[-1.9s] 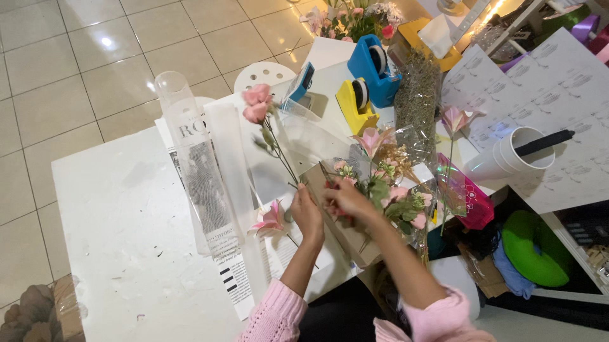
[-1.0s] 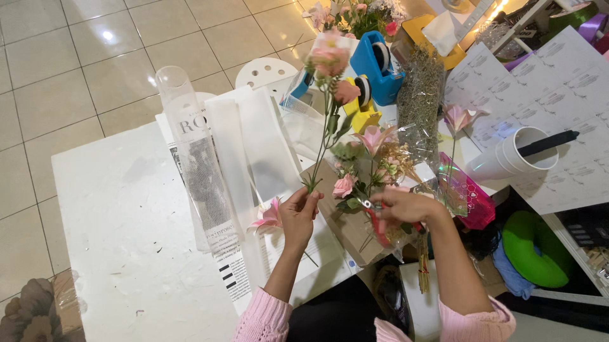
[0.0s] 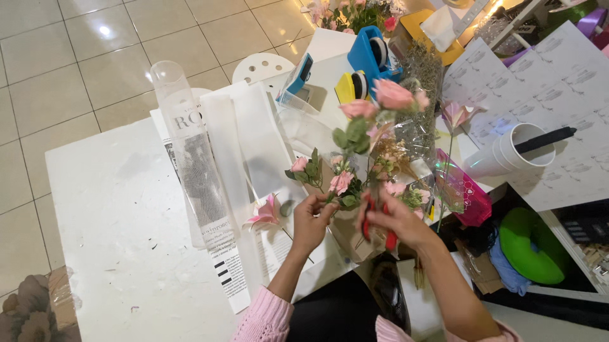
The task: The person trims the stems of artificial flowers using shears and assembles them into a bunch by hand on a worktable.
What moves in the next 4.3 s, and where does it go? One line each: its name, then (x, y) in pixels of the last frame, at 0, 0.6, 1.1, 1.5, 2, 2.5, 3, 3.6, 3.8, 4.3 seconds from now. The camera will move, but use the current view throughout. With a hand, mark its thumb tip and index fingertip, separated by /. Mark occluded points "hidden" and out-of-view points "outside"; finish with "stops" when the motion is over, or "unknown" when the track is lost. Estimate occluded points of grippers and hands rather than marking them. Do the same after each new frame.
pink artificial rose stem: (369, 133) (387, 145) (384, 150) (357, 149) (355, 152) (355, 152) (372, 164) (375, 159) (381, 163) (405, 169)
red-handled cutting pliers: (377, 220) (377, 180) (385, 192) (367, 235) (359, 241) (361, 235) (347, 205) (353, 207) (357, 207) (367, 196)
left hand: (335, 204)/(332, 200) (344, 204)/(348, 211) (331, 188)/(332, 208) (320, 184)/(320, 210) (319, 186)/(318, 208) (320, 190)/(316, 207) (332, 199)/(326, 211) (339, 199)/(334, 214) (344, 201)/(340, 214) (343, 196)/(353, 209)
right hand: (366, 221)/(360, 203) (352, 180)/(368, 176) (357, 194)/(367, 188) (355, 230)/(351, 216) (348, 232)/(353, 228) (361, 223)/(360, 232) (343, 216)/(355, 219) (351, 219)/(354, 196) (350, 222)/(353, 216) (359, 204)/(364, 204)

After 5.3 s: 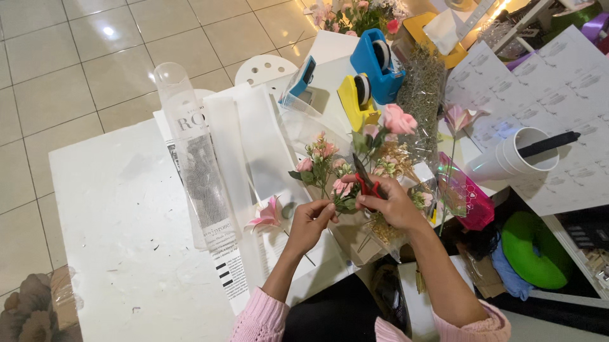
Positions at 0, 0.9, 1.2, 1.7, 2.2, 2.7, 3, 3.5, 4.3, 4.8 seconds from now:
pink artificial rose stem: (380, 141) (413, 182) (406, 169) (405, 158) (381, 165) (382, 163) (402, 155) (405, 156) (386, 218) (372, 193)
red-handled cutting pliers: (366, 182) (361, 205) (353, 199) (353, 199) (353, 193) (351, 194) (358, 201) (361, 201) (359, 213) (358, 222)
left hand: (333, 207)/(338, 205) (331, 199)/(335, 201) (336, 202)/(341, 205) (338, 202)/(344, 208) (338, 196)/(342, 203) (340, 197)/(345, 202) (343, 197)/(344, 202) (345, 197)/(348, 202) (346, 199)/(352, 213) (341, 194)/(341, 210)
right hand: (357, 203)/(343, 179) (363, 220)/(359, 198) (354, 213)/(353, 196) (348, 209)/(355, 202) (355, 213)/(353, 204) (360, 207)/(362, 209) (354, 218)/(359, 214) (356, 222)/(361, 219) (356, 216)/(361, 195) (344, 240)/(351, 222)

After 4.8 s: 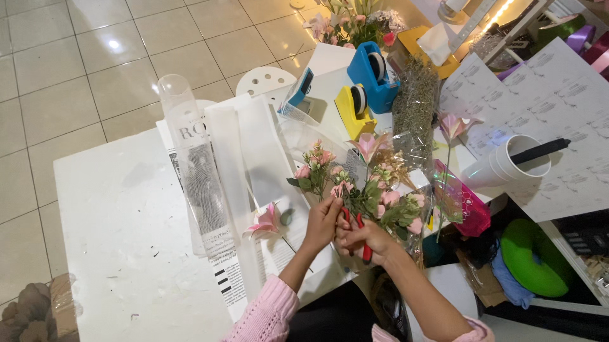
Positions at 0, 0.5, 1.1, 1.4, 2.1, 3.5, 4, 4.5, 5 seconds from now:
pink artificial rose stem: (369, 199) (395, 191) (377, 186) (382, 185) (314, 175) (279, 242) (284, 252) (287, 255) (303, 250)
red-handled cutting pliers: (353, 226) (343, 193) (347, 211) (346, 207) (456, 206) (444, 186) stops
green and black scissors: hidden hidden hidden hidden hidden hidden (304, 203) (324, 206) (351, 209)
left hand: (339, 200)/(339, 217) (334, 191)/(338, 209) (332, 196)/(334, 211) (334, 196)/(334, 213) (301, 193)/(287, 219) (276, 211)/(273, 223) (277, 222)/(275, 229) (276, 224)/(271, 238) (300, 218)/(294, 221)
right hand: (341, 246)/(348, 228) (345, 208)/(349, 204) (337, 216)/(339, 220) (339, 216)/(342, 217) (444, 200)/(443, 202) (317, 261)/(317, 235) (307, 227)/(299, 225) (296, 209)/(294, 204) (347, 228)/(349, 195)

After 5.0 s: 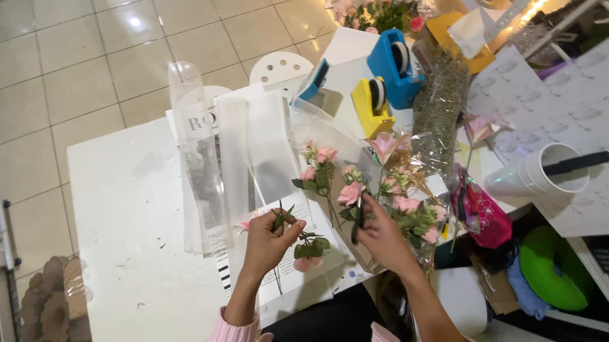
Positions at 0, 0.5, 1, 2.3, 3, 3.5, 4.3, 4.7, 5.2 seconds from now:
pink artificial rose stem: (307, 251) (342, 230) (345, 227) (337, 172) (328, 177) (327, 177) (353, 207) (363, 208) (368, 226)
green and black scissors: (358, 220) (357, 269) (359, 269) (467, 202) (464, 190) (465, 213) stops
bare green stem piece: hidden hidden hidden hidden (184, 240) (229, 217) (319, 236) (322, 241) (318, 243)
left hand: (303, 225)/(296, 227) (335, 228)/(316, 241) (336, 231)/(326, 241) (305, 183)/(312, 193) (189, 234)/(179, 228) (230, 221)/(236, 218) (337, 232)/(341, 239) (346, 242)/(343, 241) (341, 252)/(342, 246)
right hand: (353, 238)/(357, 202) (361, 273)/(338, 269) (352, 271)/(343, 269) (449, 193)/(463, 192) (459, 195)/(463, 194) (303, 212)/(306, 192) (350, 240)/(356, 231) (354, 234)/(367, 221) (357, 253)/(392, 254)

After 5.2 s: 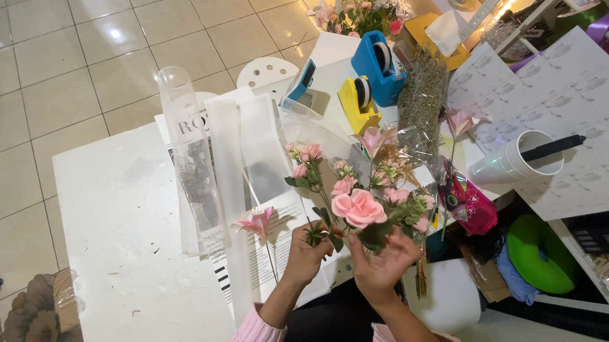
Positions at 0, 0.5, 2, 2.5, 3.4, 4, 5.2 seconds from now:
pink artificial rose stem: (362, 217) (363, 221) (351, 217) (383, 179) (373, 166) stops
bare green stem piece: (314, 234) (312, 237) (309, 241) (298, 253) (320, 242) stops
left hand: (336, 241)/(338, 235) (338, 242)/(334, 237) (338, 256)/(327, 245) (306, 236)/(303, 226) (319, 248)/(326, 241) (313, 247)/(320, 243) (310, 248)/(305, 244)
right hand: (353, 239)/(386, 237) (340, 237)/(342, 229) (336, 239)/(340, 236) (383, 197)/(382, 190) (322, 248)/(323, 231) (319, 242)/(320, 232) (328, 249)/(324, 247)

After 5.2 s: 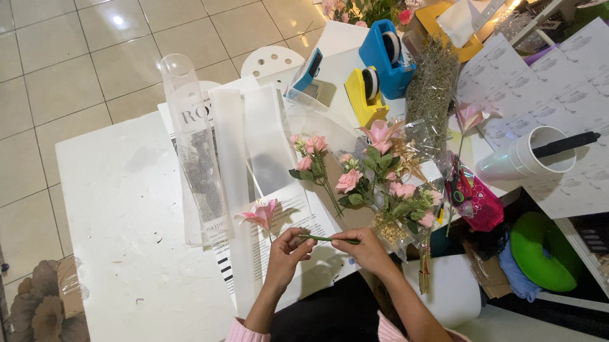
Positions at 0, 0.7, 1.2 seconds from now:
bare green stem piece: (325, 238) (318, 232) (155, 270)
left hand: (313, 242)/(309, 237) (293, 242)/(294, 227) (179, 267)/(172, 267)
right hand: (332, 243)/(328, 240) (342, 238)/(336, 234) (345, 228)/(342, 222)

